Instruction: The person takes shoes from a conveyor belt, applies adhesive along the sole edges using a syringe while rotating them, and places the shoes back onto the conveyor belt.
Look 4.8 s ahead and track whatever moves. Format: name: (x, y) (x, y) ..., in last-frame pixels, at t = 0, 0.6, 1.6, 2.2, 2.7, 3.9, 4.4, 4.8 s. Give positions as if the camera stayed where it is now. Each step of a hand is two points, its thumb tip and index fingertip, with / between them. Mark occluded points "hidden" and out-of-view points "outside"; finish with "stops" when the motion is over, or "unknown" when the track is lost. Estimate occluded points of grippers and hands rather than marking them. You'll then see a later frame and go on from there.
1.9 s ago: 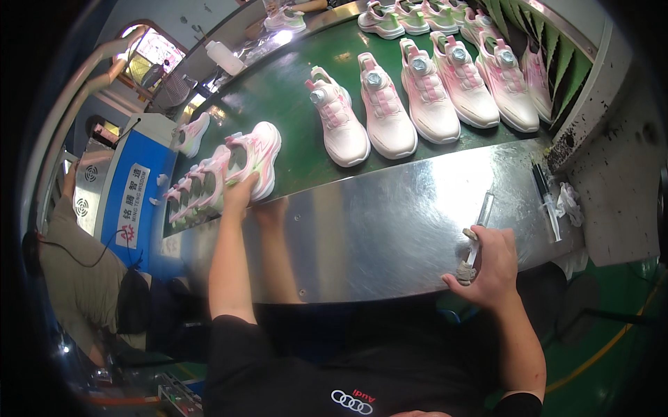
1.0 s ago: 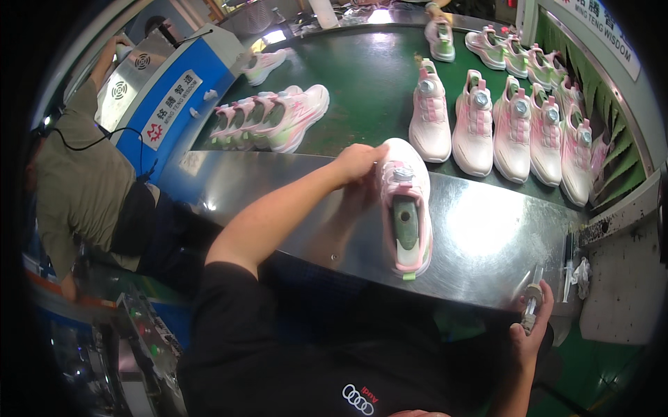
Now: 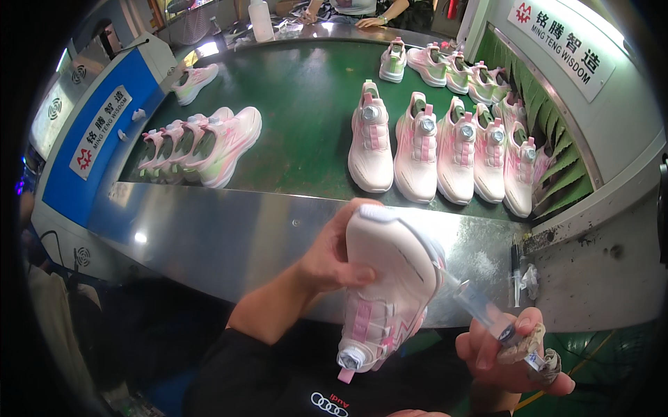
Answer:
pink and white sneaker: (388, 287) (381, 296) (392, 253) (396, 255) (392, 260) (356, 296) (365, 307) (381, 311)
clear adhesive syringe with taped plunger: (499, 325) (490, 327) (464, 322) (446, 353) (442, 354) (418, 346) (422, 373) (458, 410)
left hand: (370, 278)/(382, 207) (371, 309)/(392, 232) (338, 224)/(356, 191) (341, 181)/(370, 186) (339, 179)/(361, 182) (280, 332)/(288, 305) (322, 376)/(345, 341) (372, 379)/(395, 351)
right hand: (568, 387)/(524, 321) (566, 382)/(508, 322) (523, 377)/(477, 317) (497, 400)/(450, 346) (483, 409)/(447, 351) (426, 413)/(417, 341) outside/(419, 370) outside/(458, 411)

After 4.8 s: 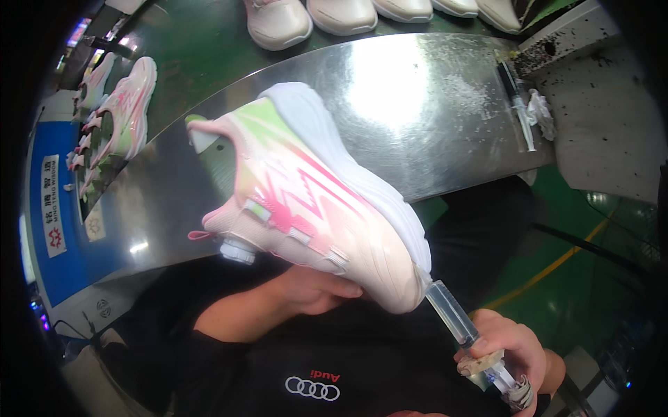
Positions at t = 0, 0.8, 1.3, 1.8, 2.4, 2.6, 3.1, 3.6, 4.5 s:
pink and white sneaker: (313, 203) (365, 177) (359, 171) (341, 166) (205, 117) (216, 24) (238, 8) stops
pink and white sneaker: (128, 111) (128, 111) (128, 111) (128, 111) (128, 111) (128, 111) (128, 111) (143, 97) (228, 154)
clear adhesive syringe with taped plunger: (473, 344) (482, 336) (450, 315) (473, 323) (445, 138) (447, 128) (454, 133) (443, 133) (472, 171)
left hand: (353, 296)/(377, 246) (409, 239)/(422, 212) (419, 233)/(441, 205) (405, 240)/(426, 209) (191, 199)/(205, 163) (194, 77)/(206, 68) (176, 92)/(183, 93) (145, 119)/(139, 113) (162, 142)/(166, 129)
right hand: outside/(471, 348) outside/(474, 360) (405, 365)/(429, 337) (412, 363)/(458, 344) (416, 185)/(447, 125) (415, 176)/(447, 117) (418, 179)/(450, 120) (413, 176)/(448, 117) (446, 228)/(471, 154)

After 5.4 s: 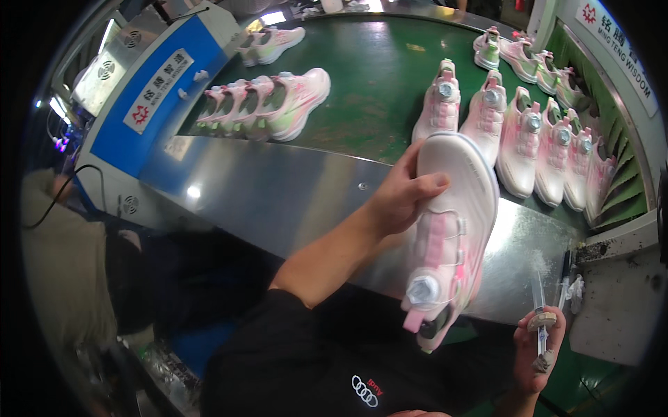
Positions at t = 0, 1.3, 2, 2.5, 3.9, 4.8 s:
pink and white sneaker: (451, 235) (438, 279) (417, 250) (418, 240) (358, 265) (399, 285)
clear adhesive syringe with taped plunger: (541, 318) (529, 320) (507, 327) (482, 358) (455, 341) (474, 414)
left hand: (441, 184)/(446, 145) (417, 270)/(441, 195) (396, 196)/(412, 159) (397, 153)/(433, 166) (298, 270)/(315, 259) (405, 363)/(436, 342)
right hand: (541, 374)/(544, 303) (586, 399)/(547, 321) (549, 402)/(516, 323) outside/(490, 353) (444, 412)/(454, 338) outside/(475, 409)

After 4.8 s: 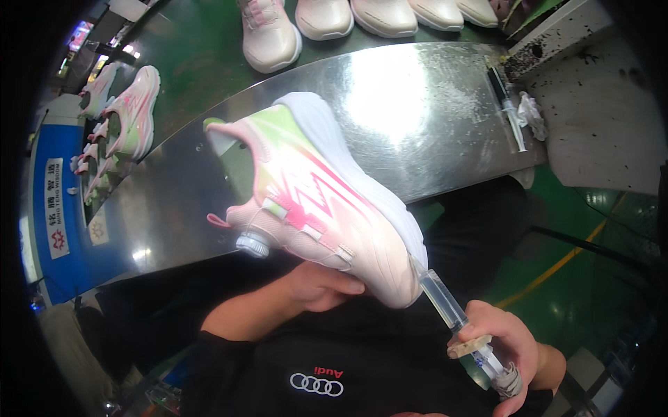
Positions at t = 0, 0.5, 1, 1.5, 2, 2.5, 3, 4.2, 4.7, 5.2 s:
pink and white sneaker: (318, 203) (362, 191) (377, 180) (367, 172) (346, 170) (242, 168) (236, 25) stops
pink and white sneaker: (134, 115) (134, 115) (134, 115) (134, 115) (134, 115) (134, 115) (134, 115) (180, 151) (235, 162) (252, 133)
clear adhesive syringe with taped plunger: (464, 334) (492, 344) (455, 328) (442, 314) (474, 322) (444, 125) (441, 123) (444, 133) (481, 155) (481, 170)
left hand: (359, 291)/(384, 247) (402, 253)/(417, 228) (406, 234)/(431, 206) (418, 227)/(439, 203) (415, 229)/(432, 209) (231, 252)/(248, 204) (241, 58)/(246, 61) (185, 219)/(140, 181) (179, 119)/(192, 127) (225, 53)/(229, 49)
right hand: outside/(459, 331) outside/(492, 354) (416, 386)/(443, 341) (403, 355)/(431, 324) (417, 362)/(461, 343) (417, 165)/(443, 113) (412, 167)/(440, 115) (413, 180)/(443, 120) (467, 200)/(484, 131) (488, 230)/(484, 144)

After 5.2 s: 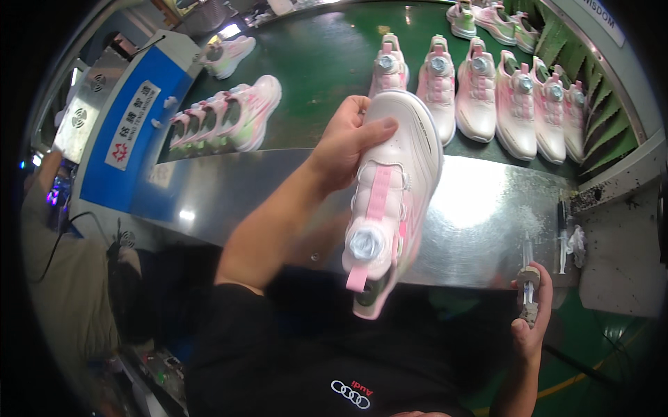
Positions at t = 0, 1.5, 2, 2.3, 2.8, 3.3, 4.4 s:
pink and white sneaker: (395, 198) (350, 211) (366, 188) (380, 186) (394, 195) (389, 207) (370, 241)
clear adhesive syringe with taped plunger: (528, 281) (502, 278) (501, 278) (485, 288) (472, 320) (468, 318) (448, 305)
left hand: (395, 124)/(388, 115) (373, 240)/(389, 161) (361, 197)/(368, 128) (345, 161)/(362, 127) (330, 127)/(369, 123) (330, 121)/(360, 121) (302, 279)/(315, 255)
right hand: (520, 323)/(535, 263) (594, 370)/(521, 264) (566, 365)/(512, 268) (545, 363)/(494, 280) (509, 383)/(481, 317) (501, 387)/(470, 316) (452, 382)/(444, 298)

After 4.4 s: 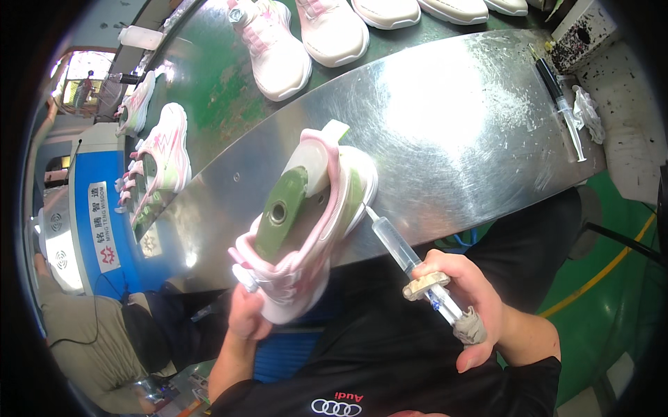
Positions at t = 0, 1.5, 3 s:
pink and white sneaker: (305, 224) (380, 217) (312, 226)
clear adhesive syringe with taped plunger: (422, 276) (510, 382) (524, 254)
left hand: (261, 296)/(274, 257) (436, 276)/(453, 248) (291, 319)/(308, 270)
right hand: (456, 378)/(414, 268) outside/(500, 400) (482, 302)/(521, 253)

